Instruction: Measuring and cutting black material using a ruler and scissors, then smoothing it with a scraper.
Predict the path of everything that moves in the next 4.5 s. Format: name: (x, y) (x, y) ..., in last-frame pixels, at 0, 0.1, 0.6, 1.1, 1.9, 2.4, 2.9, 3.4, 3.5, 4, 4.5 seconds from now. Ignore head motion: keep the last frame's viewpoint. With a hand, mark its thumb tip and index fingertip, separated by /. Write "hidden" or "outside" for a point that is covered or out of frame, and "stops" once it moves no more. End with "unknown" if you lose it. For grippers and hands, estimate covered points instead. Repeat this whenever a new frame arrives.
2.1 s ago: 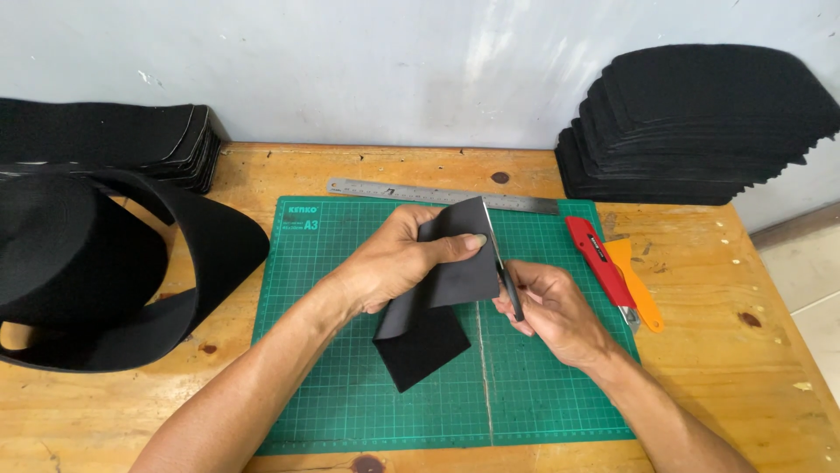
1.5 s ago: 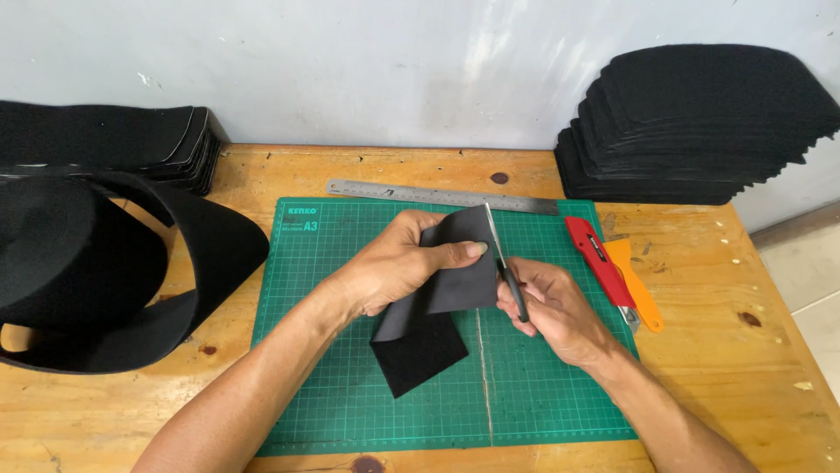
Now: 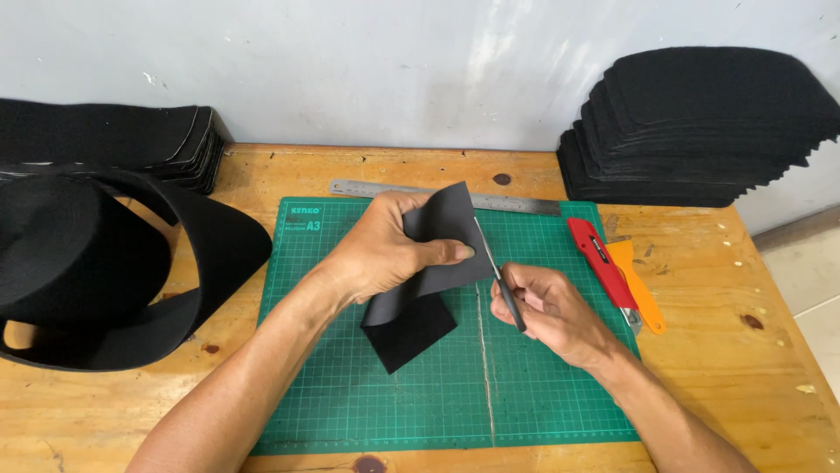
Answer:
black fabric strip: (409, 289) (410, 291) (398, 264) (403, 272) (408, 288) (414, 302) (412, 306) (416, 343) (414, 340) (456, 228) (469, 219)
black-handled scissors: (499, 277) (499, 271) (499, 277) (498, 276) (503, 274) (500, 273) (499, 276) (506, 251) (512, 249) (541, 226) (529, 230)
left hand: (466, 252)/(467, 227) (470, 256)/(471, 230) (443, 221)/(441, 200) (455, 233)/(452, 212) (467, 248)/(465, 226) (478, 265)/(476, 241) (475, 272)/(474, 248) (498, 328)/(498, 305) (484, 319)/(484, 292) (424, 204)/(386, 202) (468, 224)/(374, 160)
right hand: (489, 303)/(505, 316) (489, 294)/(503, 313) (498, 304)/(507, 314) (492, 301)/(506, 319) (493, 296)/(509, 315) (489, 299)/(506, 317) (492, 297)/(506, 317) (497, 284)/(512, 265) (501, 279)/(516, 257) (525, 252)/(542, 243) (509, 264)/(531, 245)

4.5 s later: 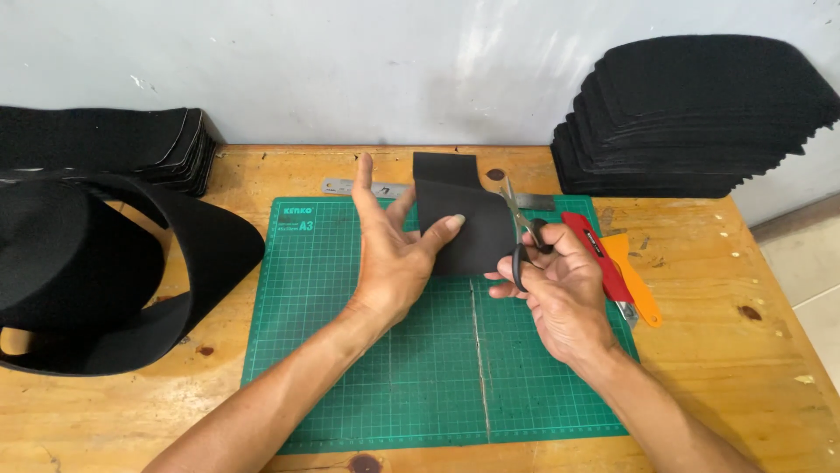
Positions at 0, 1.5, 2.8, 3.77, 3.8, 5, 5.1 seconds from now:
black fabric strip: (459, 217) (436, 188) (479, 280) (473, 222) (479, 224) (412, 241) (373, 233)
black-handled scissors: (521, 226) (518, 248) (581, 203) (576, 209) (575, 209) (534, 223) (543, 223)
left hand: (458, 221)/(363, 159) (429, 193)/(421, 156) (449, 304)/(485, 258) (422, 201)/(455, 204) (446, 223)/(465, 212) (494, 259)/(488, 284) (485, 246)/(478, 264)
right hand: (502, 261)/(524, 241) (509, 272)/(494, 278) (549, 217)/(567, 213) (541, 231)/(571, 219) (542, 231)/(572, 218) (510, 254)/(539, 229) (514, 255)/(528, 235)

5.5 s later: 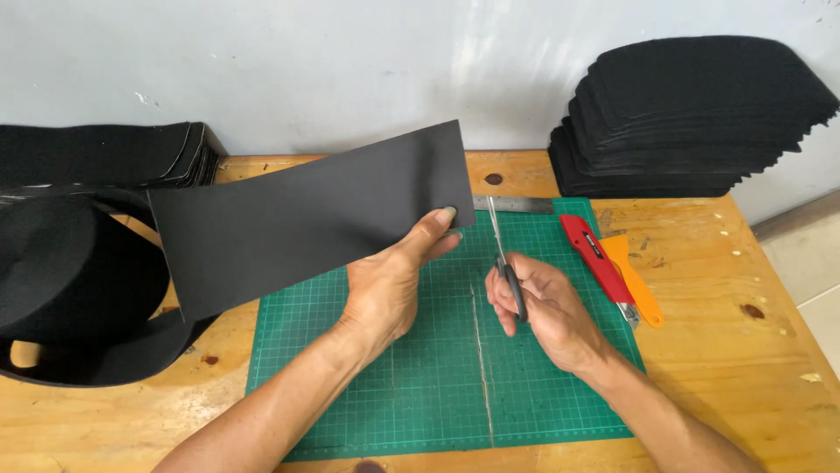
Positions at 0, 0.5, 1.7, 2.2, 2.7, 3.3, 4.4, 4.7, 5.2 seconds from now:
black fabric strip: (312, 221) (332, 215) (421, 310) (385, 263) (382, 265) (385, 264) (389, 272) (393, 275) (396, 277)
black-handled scissors: (503, 261) (513, 256) (502, 252) (506, 258) (487, 277) stops
left hand: (453, 216)/(439, 216) (469, 231)/(448, 209) (482, 300)/(463, 257) (429, 234)/(419, 212) (425, 237)/(420, 216) (424, 237)/(421, 215) (429, 243)/(428, 217) (435, 247)/(434, 226) (444, 244)/(438, 235)
right hand: (497, 288)/(497, 303) (495, 278)/(488, 276) (487, 284)/(511, 252) (498, 283)/(495, 289) (489, 310)/(498, 319) (480, 312)/(495, 321) (480, 311)/(492, 323) (477, 306)/(492, 324) (484, 312)/(494, 321)

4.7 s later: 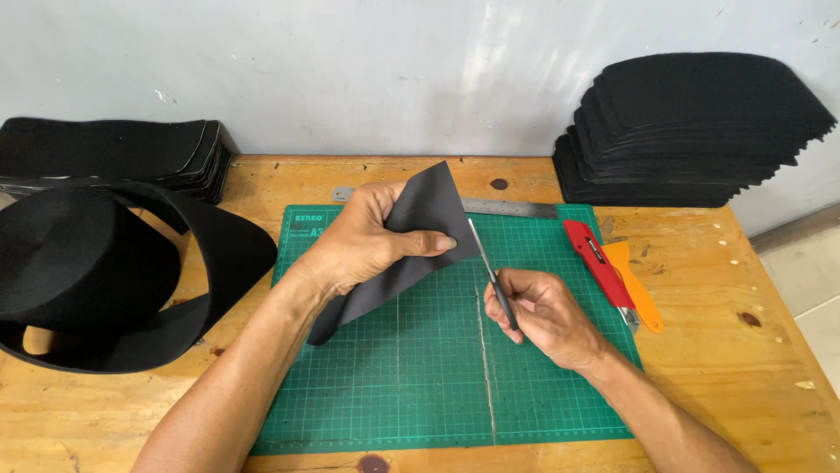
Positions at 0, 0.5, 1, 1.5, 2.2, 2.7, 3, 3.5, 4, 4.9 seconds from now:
black fabric strip: (403, 271) (407, 272) (408, 278) (409, 281) (420, 295) (407, 266) (411, 270) (413, 282) (417, 290) (421, 296)
black-handled scissors: (493, 279) (494, 278) (493, 278) (495, 277) (520, 258) (498, 272) (495, 272) (496, 271) stops
left hand: (445, 245)/(444, 223) (454, 241)/(448, 233) (461, 248)/(451, 240) (460, 251)/(452, 243) (476, 255)/(461, 247) (451, 224)/(434, 215) (461, 234)/(444, 223) (468, 244)/(451, 234) (466, 254)/(450, 244) (472, 264)/(456, 252)
right hand: (484, 303)/(498, 321) (491, 309)/(500, 319) (490, 305)/(498, 318) (488, 307)/(500, 319) (497, 281)/(506, 278) (497, 297)/(496, 310) (487, 295)/(499, 311) stops

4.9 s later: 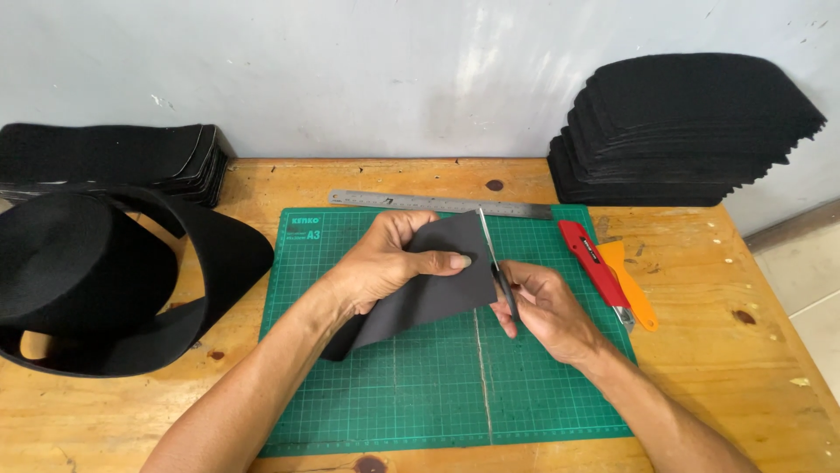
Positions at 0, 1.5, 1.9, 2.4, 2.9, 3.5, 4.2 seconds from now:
black fabric strip: (417, 297) (411, 294) (402, 342) (473, 210) (450, 231) (408, 187) (409, 190)
black-handled scissors: (497, 269) (493, 279) (502, 254) (535, 232) (506, 249) (499, 269) (497, 271)
left hand: (468, 265)/(452, 254) (463, 259)/(446, 248) (470, 324)/(472, 301) (461, 245)/(425, 269) (485, 258)/(471, 232) (445, 213)/(407, 179) (445, 211)/(405, 178)
right hand: (487, 295)/(500, 311) (482, 301)/(500, 320) (491, 291)/(506, 265) (514, 255)/(527, 247) (492, 284)/(508, 257) (496, 296)/(502, 310) (494, 298)/(503, 317)

